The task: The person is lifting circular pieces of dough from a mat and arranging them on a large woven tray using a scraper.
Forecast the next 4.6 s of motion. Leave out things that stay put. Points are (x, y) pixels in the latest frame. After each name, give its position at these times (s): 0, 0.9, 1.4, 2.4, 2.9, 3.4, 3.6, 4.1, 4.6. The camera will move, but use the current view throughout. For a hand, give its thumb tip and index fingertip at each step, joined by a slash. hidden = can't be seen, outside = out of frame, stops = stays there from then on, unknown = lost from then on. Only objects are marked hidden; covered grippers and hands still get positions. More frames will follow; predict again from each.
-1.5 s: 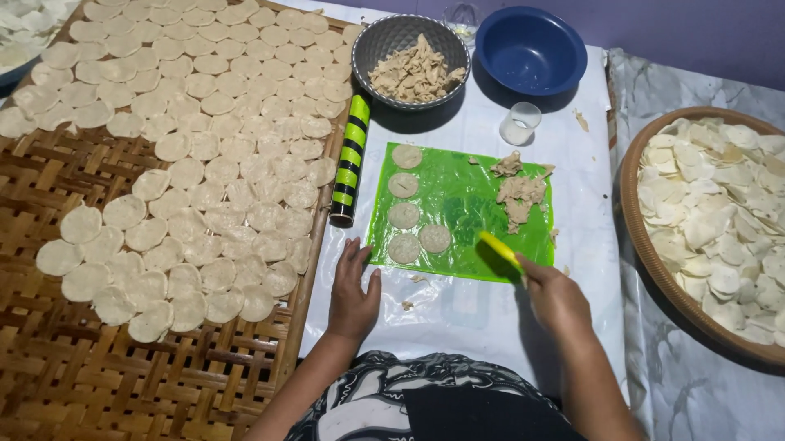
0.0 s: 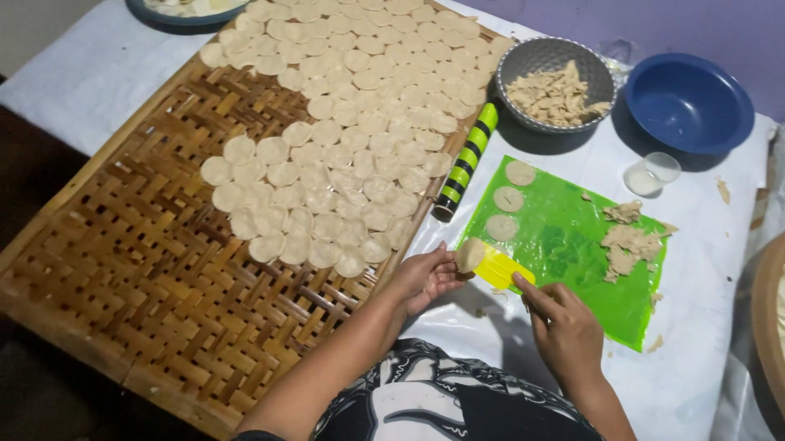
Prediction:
yellow plastic scraper: (503, 271) (476, 262) (480, 262) (532, 233) (490, 221) (426, 259) (426, 254) (446, 248) (455, 245)
round dough piece: (470, 255) (229, 205) (199, 192) (185, 193) stops
round dough piece: (508, 198) (508, 198) (508, 198) (508, 198) (468, 204) (388, 256) (370, 254) (229, 223) (198, 212)
left hand: (445, 245)/(459, 257) (226, 209)/(228, 204) (180, 192)/(186, 187) (310, 232)/(297, 206) (371, 238)/(383, 226) (381, 243)/(385, 239) (360, 246)/(365, 240) (212, 222)/(220, 219) (180, 210)/(175, 200)
right hand: (532, 303)/(516, 280) (507, 292)/(494, 272) (513, 291)/(500, 271) (553, 258)/(539, 244) (515, 254)/(505, 229) (467, 278)/(441, 259) (459, 273)/(446, 261) (478, 273)/(467, 256) (489, 273)/(477, 255)

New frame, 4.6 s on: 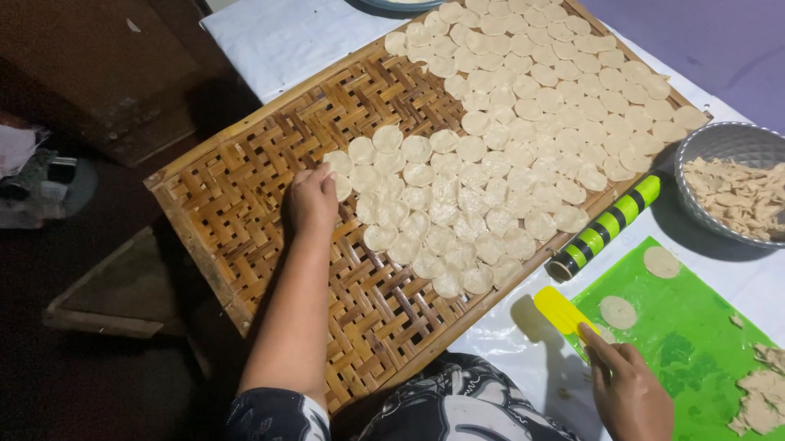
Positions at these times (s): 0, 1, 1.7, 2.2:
yellow plastic scraper: (563, 314) (669, 299) (630, 294) (687, 353)
round dough piece: (661, 262) (661, 262) (661, 262) (689, 265)
left hand: (329, 181)/(327, 169) (445, 238)/(444, 212) (516, 280)/(523, 265) (640, 270)/(649, 267)
right hand: (593, 359)/(584, 334) (687, 338)/(673, 315) (646, 339)/(641, 313) (682, 401)/(699, 378)

